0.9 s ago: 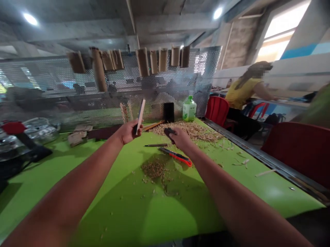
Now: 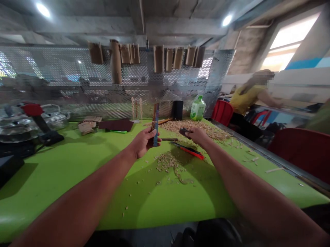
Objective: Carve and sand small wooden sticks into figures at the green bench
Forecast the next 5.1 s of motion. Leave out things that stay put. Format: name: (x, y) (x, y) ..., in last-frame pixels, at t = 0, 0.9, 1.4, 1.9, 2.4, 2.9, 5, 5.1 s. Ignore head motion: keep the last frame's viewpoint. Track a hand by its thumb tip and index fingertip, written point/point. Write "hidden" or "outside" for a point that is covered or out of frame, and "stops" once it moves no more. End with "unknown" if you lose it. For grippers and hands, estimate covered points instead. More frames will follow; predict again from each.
flat wooden stick with orange and blue sides: (156, 125) (156, 129) (142, 121) (139, 123) (153, 128) (158, 130) (177, 133) (177, 133)
red utility knife: (191, 151) (191, 151) (191, 151) (189, 143) (173, 135) (172, 134) (197, 125) (199, 124)
left hand: (158, 132)/(157, 132) (155, 132)/(157, 134) (147, 126)/(145, 126) (143, 126)/(143, 126) (157, 133)/(154, 134) (163, 139)/(161, 135) (176, 148)/(177, 143) (176, 147)/(176, 142)
right hand: (186, 134)/(188, 137) (191, 129)/(188, 130) (180, 147)/(189, 145) (183, 139)/(185, 139) (169, 133)/(170, 133) (168, 137)/(171, 137) (192, 128)/(193, 130) (193, 128)/(194, 129)

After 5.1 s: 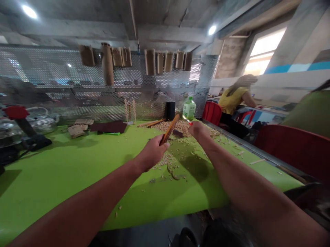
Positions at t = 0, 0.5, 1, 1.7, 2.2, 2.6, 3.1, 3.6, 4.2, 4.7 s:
flat wooden stick with orange and blue sides: (169, 131) (157, 129) (171, 133) (157, 130) (178, 138) (156, 129) (159, 132) (156, 130) (158, 131) (178, 136)
red utility knife: (190, 123) (167, 135) (167, 135) (167, 135) (192, 124) (172, 130) (170, 132) (180, 125) (168, 133) (195, 125)
left hand: (168, 145)/(169, 141) (159, 139)/(159, 138) (168, 145)/(170, 142) (159, 140)/(159, 141) (170, 147)/(172, 144) (157, 138)/(158, 137) (159, 141)/(161, 142) (159, 140)/(159, 138) (159, 142)/(161, 141) (171, 149)/(173, 144)
right hand: (185, 127)/(186, 128) (168, 136)/(166, 137) unknown

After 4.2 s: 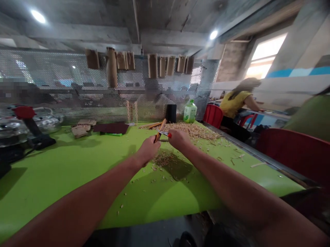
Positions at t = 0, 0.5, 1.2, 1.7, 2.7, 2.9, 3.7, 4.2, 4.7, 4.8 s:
flat wooden stick with orange and blue sides: (159, 132) (178, 138) (160, 135) (161, 136) (164, 138) (174, 140) (166, 138) (162, 137) (160, 133) (160, 133)
red utility knife: (169, 135) (196, 127) (170, 135) (169, 136) (176, 131) (197, 126) (167, 138) (173, 132) (176, 132) (171, 135)
left hand: (160, 143)/(162, 143) (172, 150)/(174, 146) (162, 146)/(163, 146) unknown
right hand: (170, 137)/(170, 138) (191, 129)/(191, 131) (171, 136)/(170, 137) (171, 137)/(169, 138) (179, 132)/(181, 133) (192, 130)/(193, 132) (168, 139)/(168, 140) (177, 133)/(177, 133) (176, 134)/(174, 134) (171, 136)/(170, 137)

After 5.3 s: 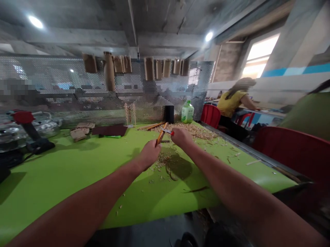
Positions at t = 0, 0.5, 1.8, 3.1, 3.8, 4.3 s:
flat wooden stick with orange and blue sides: (160, 136) (169, 135) (172, 138) (180, 141) (158, 135) (179, 136)
red utility knife: (172, 133) (195, 126) (184, 129) (187, 125) (169, 135) (197, 125)
left hand: (161, 144)/(162, 148) (167, 148)/(168, 147) (170, 153)/(172, 145) (174, 154)/(175, 148) (162, 145)/(161, 144) (175, 154)/(175, 149)
right hand: (173, 134)/(172, 135) (190, 130)/(190, 131) (182, 132)/(182, 133) (188, 130)/(189, 132) (169, 136)/(169, 137) (192, 128)/(191, 130)

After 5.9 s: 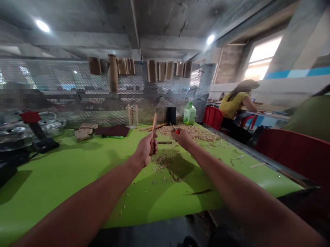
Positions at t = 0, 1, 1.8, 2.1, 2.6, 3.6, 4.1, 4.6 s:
flat wooden stick with orange and blue sides: (153, 133) (161, 151) (154, 139) (156, 141) (161, 145) (158, 143) (158, 140) (161, 140)
red utility knife: hidden (176, 135) (166, 139) (169, 138) (173, 135) (175, 131) (170, 136) (187, 128)
left hand: (154, 132)/(156, 138) (165, 141)/(165, 135) (155, 135)/(157, 138) (157, 136)/(158, 140) (162, 139)/(163, 144) (158, 138)/(160, 144) (164, 141)/(161, 144) (169, 145)/(167, 147)

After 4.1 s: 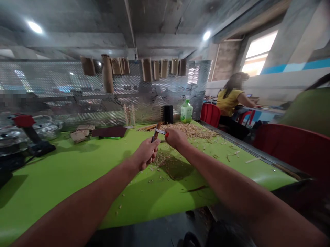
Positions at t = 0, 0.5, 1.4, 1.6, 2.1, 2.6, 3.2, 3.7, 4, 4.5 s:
flat wooden stick with orange and blue sides: (154, 139) (157, 139) (172, 138) (156, 138) (155, 137) (174, 141) (157, 138) (178, 142) (152, 136) (156, 137)
red utility knife: (167, 134) (183, 126) (191, 124) (181, 126) (166, 136) (193, 124) (168, 134) (192, 125) (174, 129) (167, 135)
left hand: (160, 139)/(157, 143) (164, 143)/(163, 145) (176, 150)/(175, 148) (163, 143)/(163, 143) (161, 143)/(158, 144) (177, 154)/(176, 149) (162, 145)/(162, 144) (179, 156)/(177, 149) (158, 142)/(157, 140) (161, 144)/(159, 143)
right hand: (166, 135)/(166, 136) (182, 128)/(181, 128) (188, 128)/(188, 129) (181, 129)/(180, 130) (165, 138)/(166, 139) (189, 127)/(188, 128) (169, 135)/(169, 137) (189, 128)/(189, 129) (174, 131)/(173, 132) (167, 136)/(167, 138)

